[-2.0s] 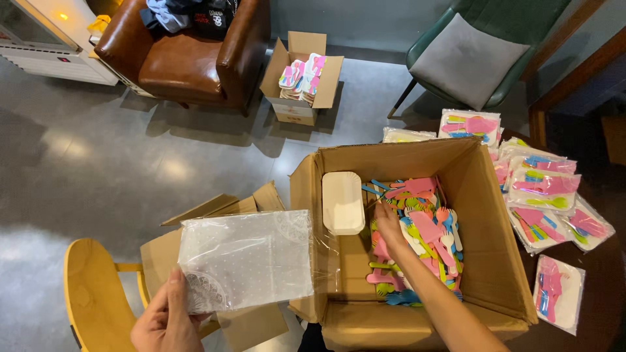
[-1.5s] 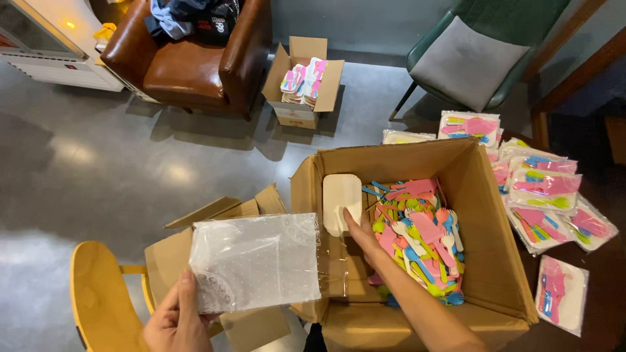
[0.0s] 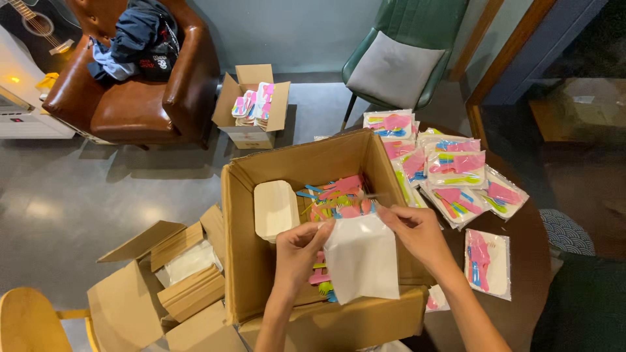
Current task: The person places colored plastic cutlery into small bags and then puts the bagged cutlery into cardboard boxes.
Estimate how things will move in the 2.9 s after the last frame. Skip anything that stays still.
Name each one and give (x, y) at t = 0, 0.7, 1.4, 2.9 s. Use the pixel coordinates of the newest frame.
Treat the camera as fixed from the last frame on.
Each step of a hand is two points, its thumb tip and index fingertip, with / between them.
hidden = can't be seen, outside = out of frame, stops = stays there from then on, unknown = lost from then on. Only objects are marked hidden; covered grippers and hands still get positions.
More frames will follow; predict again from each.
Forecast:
clear plastic bag with white patterned back: (361, 256) (363, 258) (362, 244) (359, 231)
left hand: (330, 223)/(337, 228) (338, 223)/(340, 216) (336, 220)/(340, 208) (323, 217)/(334, 211)
right hand: (378, 211)/(398, 229) (370, 220)/(372, 208) (387, 218)/(387, 211) (401, 210)/(397, 209)

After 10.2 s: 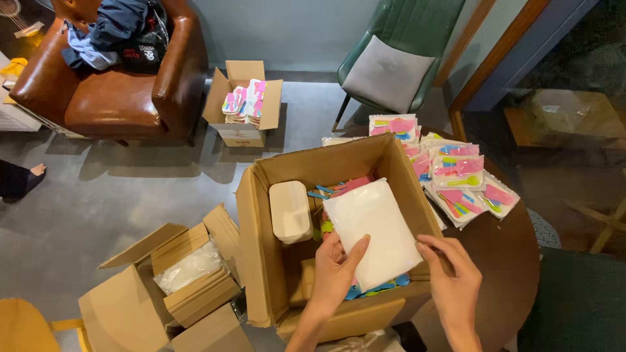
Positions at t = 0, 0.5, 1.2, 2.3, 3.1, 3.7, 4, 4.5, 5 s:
clear plastic bag with white patterned back: (373, 235) (372, 233) (374, 234) (370, 238) (369, 238) (366, 221) (368, 221) (365, 220) (357, 220)
left hand: (367, 241)/(364, 223) (366, 244)/(362, 225) (368, 246)/(364, 226) (364, 244)/(360, 228) (360, 236)/(360, 225) (361, 227)/(357, 213) (367, 229)/(360, 211) (356, 221)/(353, 214) (345, 216)/(343, 213)
right hand: (420, 247)/(417, 240) (416, 249)/(415, 242) (418, 245)/(418, 243) (437, 253)/(430, 256) (434, 271)/(427, 282) (444, 252)/(449, 238) (389, 266)/(392, 249) (414, 271)/(393, 270) (431, 307)/(401, 281)

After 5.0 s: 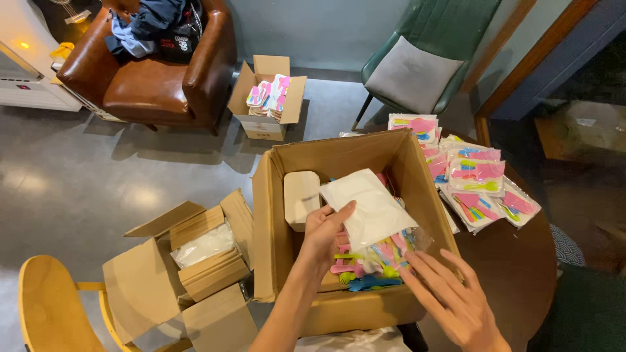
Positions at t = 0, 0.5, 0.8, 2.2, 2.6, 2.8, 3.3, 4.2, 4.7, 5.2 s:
clear plastic bag with white patterned back: (367, 209) (366, 187) (364, 190) (368, 220) (363, 221) (359, 217) (327, 209) (279, 224) (262, 231) (249, 264)
white rectangular paper plate: hidden hidden hidden (368, 220) (371, 222) (376, 221) (376, 220) (394, 238) (368, 189) (303, 194)
left hand: (355, 203)/(354, 202) (361, 186)/(357, 177) (363, 183)/(361, 178) (326, 201)/(341, 217) (323, 200)/(338, 217) (317, 202)/(328, 212) (303, 195)/(312, 221) (232, 223)/(250, 237) (209, 239)/(229, 259) (196, 272)/(213, 278)
right hand: (432, 294)/(405, 267) (428, 240)/(425, 221) (393, 233)/(382, 205) (412, 228)/(405, 224) (403, 225)/(396, 225) (402, 219)/(392, 221) (392, 211)/(387, 215) (396, 232)/(391, 229) (365, 171)/(366, 164) (299, 176)/(305, 170)

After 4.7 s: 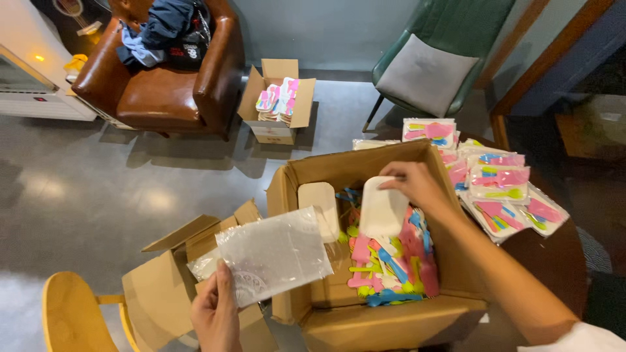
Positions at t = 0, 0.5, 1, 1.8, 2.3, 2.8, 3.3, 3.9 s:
clear plastic bag with white patterned back: (275, 256) (263, 286) (276, 275) (271, 288) (266, 294) (276, 287) (343, 256) (403, 277)
white rectangular paper plate: (383, 207) (315, 209) (317, 205) (316, 209) stops
left hand: (221, 266)/(242, 287) (210, 296)/(227, 301) (224, 286)/(240, 288) (219, 302)/(227, 299) (215, 305)/(227, 303) (223, 301)/(237, 301) (296, 255)/(310, 254) (387, 262)/(380, 225)
right hand: (378, 186)/(380, 178) (310, 189)/(316, 182) (323, 212)/(331, 204) (329, 208)/(348, 204) (315, 244)/(328, 205) (316, 215)/(335, 214) (358, 263)/(356, 210) (416, 231)/(413, 227)

